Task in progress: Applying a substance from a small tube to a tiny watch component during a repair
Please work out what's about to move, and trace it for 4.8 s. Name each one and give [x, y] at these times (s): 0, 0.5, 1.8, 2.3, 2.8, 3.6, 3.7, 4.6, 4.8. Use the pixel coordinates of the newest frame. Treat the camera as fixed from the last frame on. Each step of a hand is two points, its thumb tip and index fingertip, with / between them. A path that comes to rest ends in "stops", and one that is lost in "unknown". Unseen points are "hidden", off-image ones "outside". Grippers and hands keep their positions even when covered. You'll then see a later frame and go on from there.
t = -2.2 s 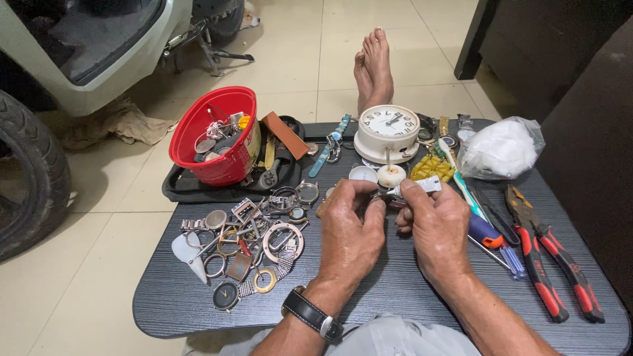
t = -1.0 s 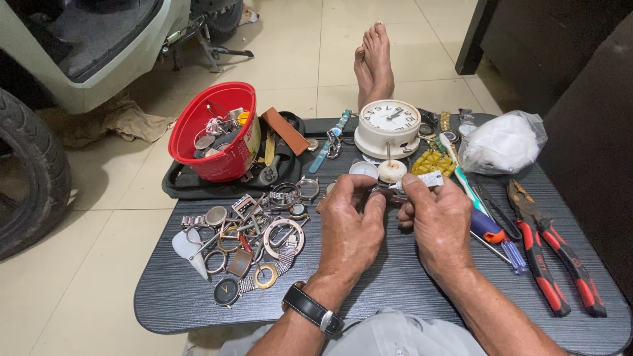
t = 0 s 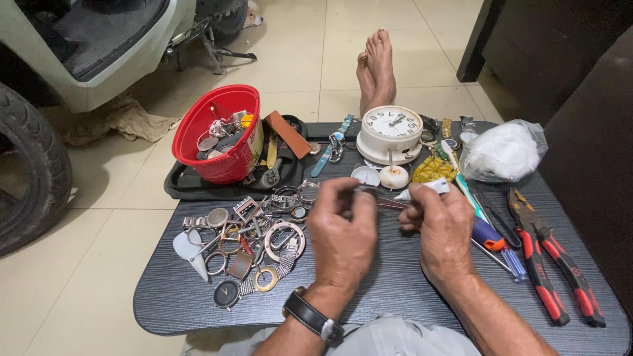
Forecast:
small white glue tube: [427, 189] [374, 203] [432, 151] [434, 150] [405, 184] [402, 185] [399, 185] [407, 184] [405, 184]
small metal watch case: [364, 193] [327, 191] [339, 191] [351, 190] [366, 199] stops
small white cotton wad: hidden [343, 215] [416, 154] stops
left hand: [364, 197]/[358, 183] [321, 188]/[311, 180] [336, 188]/[326, 180] [351, 191]/[341, 179] [369, 206]/[368, 183] [370, 208]/[371, 188] stops
right hand: [417, 184]/[419, 195] [373, 218]/[366, 196] [425, 158]/[432, 157] [427, 152]/[434, 153] [425, 169]/[416, 173] [387, 183]/[391, 191] [381, 186]/[388, 195] [391, 181]/[395, 192] [388, 181]/[393, 193]

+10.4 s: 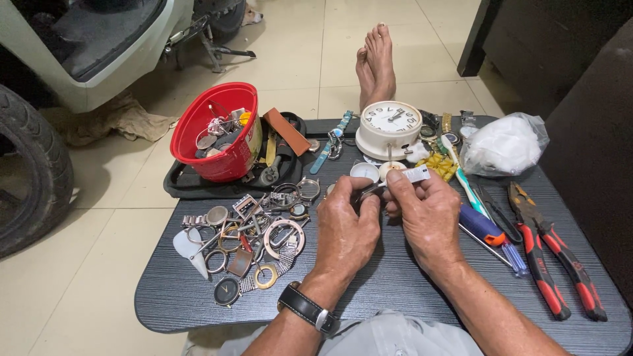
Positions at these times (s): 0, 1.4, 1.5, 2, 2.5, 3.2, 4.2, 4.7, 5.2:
right hand: [393, 174]/[397, 180] [395, 172]/[398, 186] [391, 173]/[396, 187] [384, 177]/[388, 188] [388, 172]/[393, 188] [395, 172]/[400, 187] [378, 177]/[385, 191] [390, 173]/[396, 189] [391, 171]/[396, 186]

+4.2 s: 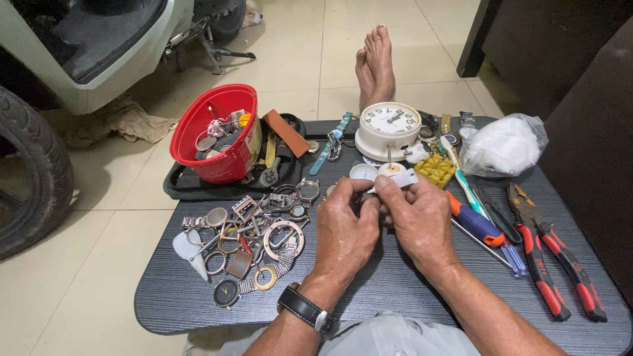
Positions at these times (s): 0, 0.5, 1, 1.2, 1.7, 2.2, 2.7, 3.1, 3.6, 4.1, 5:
small white glue tube: [400, 179] [406, 177] [408, 176] [408, 177] [413, 177] [414, 175] [411, 178] stops
right hand: [377, 177]/[384, 191] [389, 173]/[394, 189] [390, 172]/[395, 186] [392, 171]/[396, 187] [398, 174]/[402, 190] [396, 171]/[400, 189] [392, 173]/[397, 187] [395, 174]/[398, 186] [394, 173]/[398, 187] stops

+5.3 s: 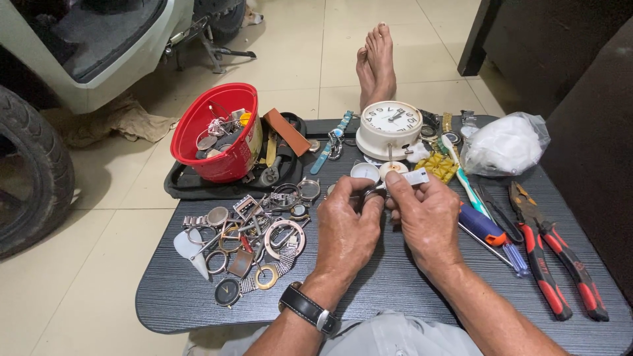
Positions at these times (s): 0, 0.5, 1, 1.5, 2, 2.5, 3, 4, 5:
left hand: [378, 202]/[375, 187] [377, 202]/[374, 187] [374, 201]/[371, 187] [373, 200]/[369, 188] [372, 202]/[363, 176] [374, 201]/[378, 181] stops

